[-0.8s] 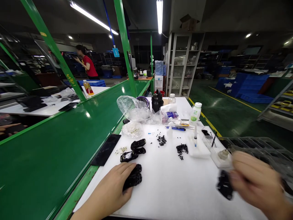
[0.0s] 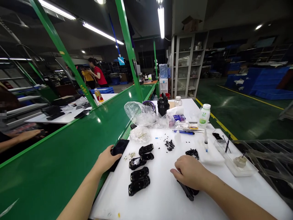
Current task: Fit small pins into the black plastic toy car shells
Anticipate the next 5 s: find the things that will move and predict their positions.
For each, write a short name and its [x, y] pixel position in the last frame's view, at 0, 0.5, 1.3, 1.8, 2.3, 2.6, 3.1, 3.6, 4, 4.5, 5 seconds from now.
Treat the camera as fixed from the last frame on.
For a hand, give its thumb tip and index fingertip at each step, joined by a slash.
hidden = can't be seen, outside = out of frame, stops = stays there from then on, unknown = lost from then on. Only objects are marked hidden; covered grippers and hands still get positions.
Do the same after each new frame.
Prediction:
left hand: [120, 153]/[114, 145] [121, 152]/[113, 141] [108, 161]/[108, 152] [112, 160]/[110, 152] [110, 163]/[109, 154] [110, 163]/[109, 154] [110, 166]/[109, 154] [110, 164]/[110, 154] [110, 162]/[110, 154] [115, 157]/[116, 148] [110, 157]/[115, 156]
right hand: [173, 168]/[183, 176] [173, 172]/[184, 179] [173, 175]/[184, 182] [172, 175]/[184, 183] [173, 175]/[183, 183] [173, 176]/[184, 183] [173, 176]/[184, 184] [172, 175]/[184, 182] [172, 175]/[183, 182] [172, 173]/[182, 180] [173, 173]/[182, 180]

